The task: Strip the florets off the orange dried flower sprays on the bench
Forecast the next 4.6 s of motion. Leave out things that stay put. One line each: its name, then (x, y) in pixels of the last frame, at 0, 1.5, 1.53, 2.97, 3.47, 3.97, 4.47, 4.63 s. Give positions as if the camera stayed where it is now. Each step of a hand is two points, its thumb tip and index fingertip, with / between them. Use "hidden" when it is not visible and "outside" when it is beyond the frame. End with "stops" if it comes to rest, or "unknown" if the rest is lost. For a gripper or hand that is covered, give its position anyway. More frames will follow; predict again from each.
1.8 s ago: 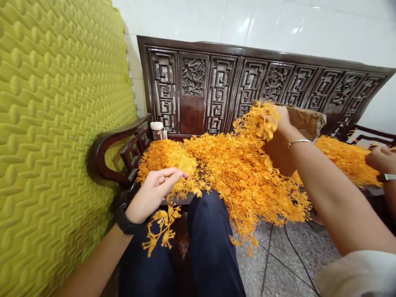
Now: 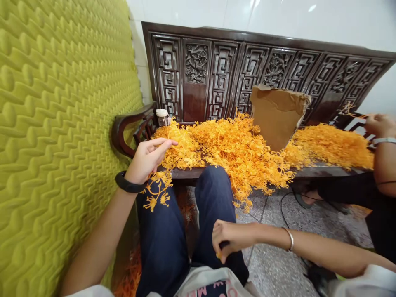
orange dried flower spray: (158, 186) (167, 162) (167, 161) (175, 126) (184, 129) (186, 164) (189, 170) (188, 173)
left hand: (173, 143)/(177, 144) (178, 133)/(181, 135) (178, 133)/(181, 134) (174, 133)/(176, 131) (177, 139)/(178, 141) (186, 143)/(188, 148) (185, 144)/(188, 149) (191, 151)/(193, 155)
right hand: (219, 260)/(222, 255) (208, 141)/(215, 127) (208, 140)/(215, 126) (180, 115)/(179, 110) (194, 109)/(193, 105) (192, 118)/(189, 119) (188, 123)/(185, 125) (193, 122)/(192, 122)

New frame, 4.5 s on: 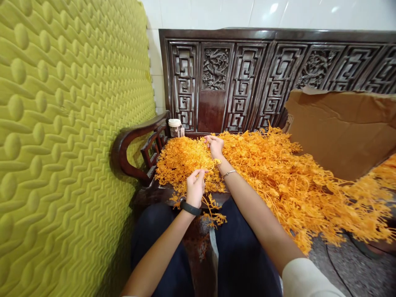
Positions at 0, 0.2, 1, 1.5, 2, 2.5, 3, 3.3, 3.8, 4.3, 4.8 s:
orange dried flower spray: (209, 200) (210, 211) (228, 203) (202, 200) (197, 207) (193, 212) (193, 212) (193, 211) (190, 201) (186, 214) (188, 215)
left hand: (206, 167)/(208, 172) (213, 178)/(216, 181) (229, 200)/(220, 193) (207, 181)/(209, 168) unknown
right hand: (207, 136)/(204, 138) (214, 134)/(211, 135) (196, 150)/(187, 166) (193, 150)/(192, 151) (185, 169)/(177, 168) (188, 156)/(192, 161) (187, 162)/(194, 163) (189, 156)/(195, 158) (212, 145)/(215, 142) (200, 155)/(200, 147) (194, 175)/(194, 173)

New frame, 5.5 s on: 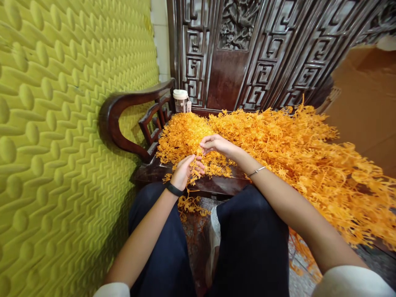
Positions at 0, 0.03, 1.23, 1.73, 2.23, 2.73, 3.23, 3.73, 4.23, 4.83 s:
left hand: (196, 155)/(202, 159) (196, 155)/(202, 159) (186, 159)/(190, 164) (187, 166)/(190, 166) (187, 156)/(188, 158) (192, 153)/(198, 153) (192, 154)/(206, 157) (179, 149)/(199, 149) (184, 150)/(203, 154) (201, 157)/(204, 154)
right hand: (198, 147)/(202, 148) (198, 147)/(202, 148) (195, 147)/(193, 150) (196, 151)/(195, 155) (192, 157)/(191, 154) (194, 142)/(200, 140) (214, 132)/(214, 126) (204, 143)/(198, 139) (195, 156)/(198, 153) (200, 137)/(206, 139)

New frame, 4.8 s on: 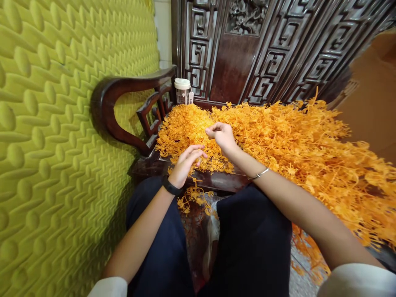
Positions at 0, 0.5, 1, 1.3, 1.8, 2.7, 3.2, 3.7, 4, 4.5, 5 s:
orange dried flower spray: (194, 193) (193, 195) (187, 197) (188, 194) (190, 195) (190, 194) (190, 192) (189, 192) (190, 193) (191, 193) (186, 192)
left hand: (203, 151)/(207, 148) (197, 147)/(201, 149) (196, 155)/(197, 166) (200, 157)/(204, 164) (181, 151)/(190, 150) (181, 148)/(184, 153) (171, 153)/(178, 156) (171, 154)/(186, 145) (173, 154)/(183, 143) (182, 157)/(185, 153) (177, 157)/(176, 167)

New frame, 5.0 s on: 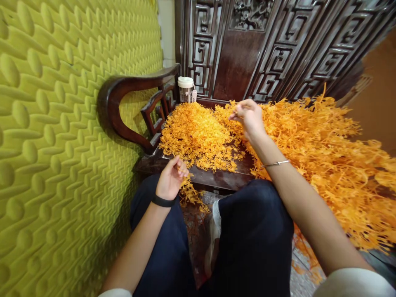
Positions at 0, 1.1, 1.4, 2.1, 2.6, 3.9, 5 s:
left hand: (180, 155)/(179, 165) (181, 159)/(188, 146) (187, 161)/(194, 149) (188, 160)/(194, 152) (195, 160)/(191, 157) (191, 151)/(189, 155) (191, 157)/(195, 162)
right hand: (232, 112)/(236, 111) (196, 166)/(205, 167) (194, 176)/(199, 174) (189, 176)/(188, 176) (190, 155)/(192, 153) (190, 140)/(187, 140) (198, 127)/(198, 131)

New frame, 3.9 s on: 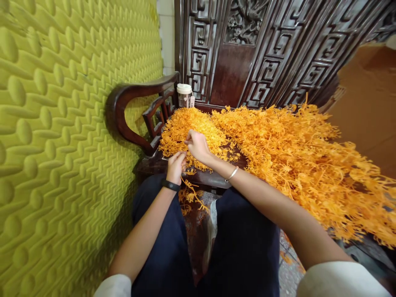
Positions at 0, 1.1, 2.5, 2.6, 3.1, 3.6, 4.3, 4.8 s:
orange dried flower spray: (190, 191) (194, 186) (193, 189) (194, 192) (193, 186) (198, 188) (196, 188) (194, 188)
left hand: (189, 152)/(187, 156) (189, 157)/(193, 162) (189, 153)/(190, 152) (188, 158)/(189, 154) (182, 157)/(192, 160) (184, 158)/(197, 160) (195, 159)/(197, 160) (190, 158)/(194, 161)
right hand: (188, 142)/(185, 142) (195, 131)/(196, 134) (189, 142)/(193, 142) (202, 128)/(205, 128) (219, 126)/(220, 118) (200, 164)/(190, 159) (193, 150)/(194, 149) (185, 152)/(187, 151)

